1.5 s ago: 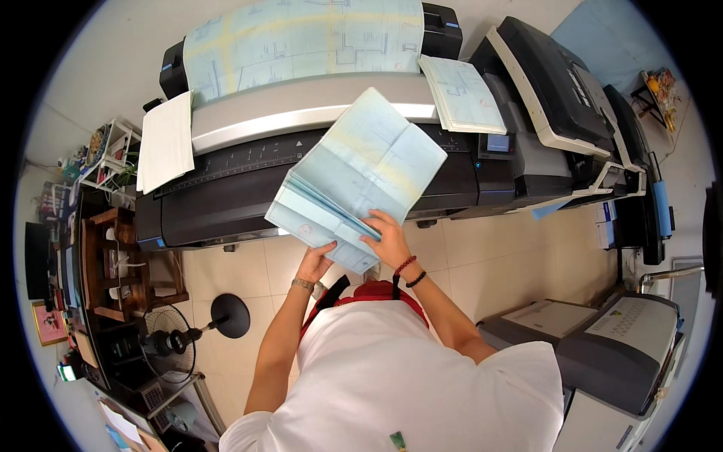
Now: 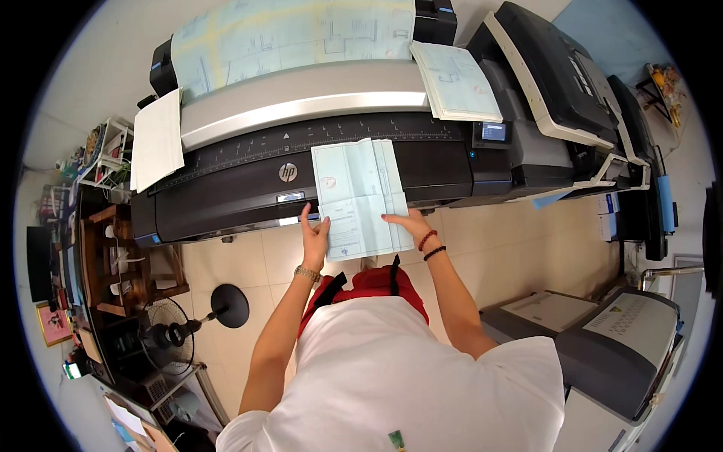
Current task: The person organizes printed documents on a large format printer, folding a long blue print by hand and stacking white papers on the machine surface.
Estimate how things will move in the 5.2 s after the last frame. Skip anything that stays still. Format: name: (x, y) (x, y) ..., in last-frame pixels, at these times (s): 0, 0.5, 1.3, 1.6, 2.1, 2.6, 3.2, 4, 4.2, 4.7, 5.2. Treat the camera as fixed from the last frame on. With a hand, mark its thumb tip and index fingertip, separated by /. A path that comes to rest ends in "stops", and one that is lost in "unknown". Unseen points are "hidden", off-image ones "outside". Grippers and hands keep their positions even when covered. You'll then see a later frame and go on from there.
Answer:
folded blueprint with white back: (361, 199) (343, 208) (143, 146) (155, 139) (156, 133) stops
large pale blue blueprint sheet: (458, 81) (458, 81) (458, 81) (458, 81) (458, 81) (458, 81) (458, 81) (454, 83) (454, 85) (412, 98) (364, 137)
left hand: (326, 220)/(318, 208) (307, 241)/(313, 221) (133, 145)/(122, 145) (165, 126)/(148, 109) (175, 124)/(169, 108) (175, 126)/(170, 110) (258, 135)/(258, 118) (407, 131)/(406, 116) (413, 138)/(413, 122) (370, 105)/(376, 113) (338, 148)/(341, 146)
right hand: (384, 219)/(385, 212) (382, 226)/(371, 212) (172, 103)/(167, 115) (176, 123)/(183, 114) (200, 104)/(205, 84) (340, 69)/(354, 54) (432, 88)/(456, 83) (436, 94)/(440, 94) (432, 93)/(432, 95) (401, 108)/(407, 108) (390, 134)/(406, 119)

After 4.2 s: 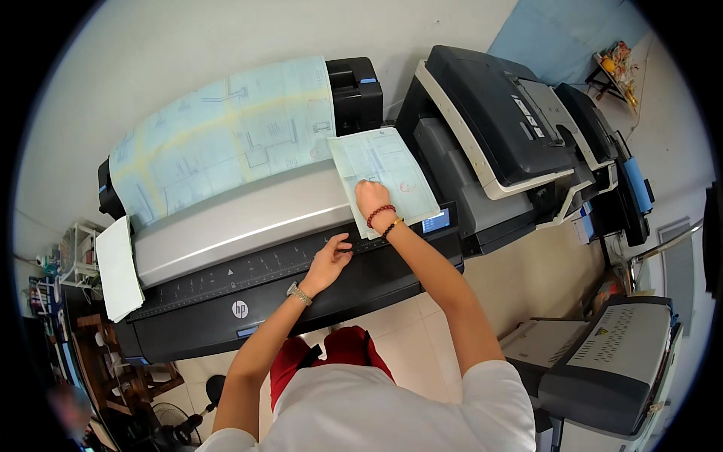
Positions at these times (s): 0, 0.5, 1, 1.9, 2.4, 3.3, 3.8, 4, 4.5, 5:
large pale blue blueprint sheet: (384, 180) (337, 219) (299, 268) (223, 323) (240, 339) (240, 343) (209, 337) (217, 353) (212, 323) (248, 321)
left hand: (349, 256)/(346, 236) (299, 230)/(309, 230) (280, 277)/(283, 272) (216, 324)/(218, 318) (231, 343)/(231, 335) (238, 346)/(240, 341) (153, 358)/(156, 355) (146, 361)/(148, 356) (145, 352)/(144, 353) (206, 382)/(204, 390)
right hand: (364, 191)/(365, 193) (327, 234)/(334, 232) (326, 255)/(339, 234) (292, 273)/(297, 260) (248, 311)/(261, 289) (254, 310)/(259, 305) (388, 257)/(388, 256) (412, 249)/(415, 250) (419, 205)/(423, 204) (388, 240)/(395, 242)

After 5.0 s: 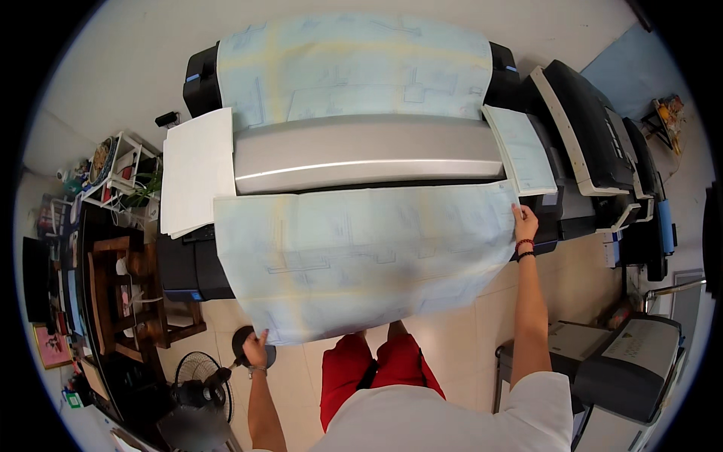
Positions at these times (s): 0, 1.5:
large pale blue blueprint sheet: (367, 258) (383, 235)
left hand: (266, 330)/(260, 340) (351, 256)/(342, 229)
right hand: (514, 204)/(516, 208) (497, 201)/(500, 197)

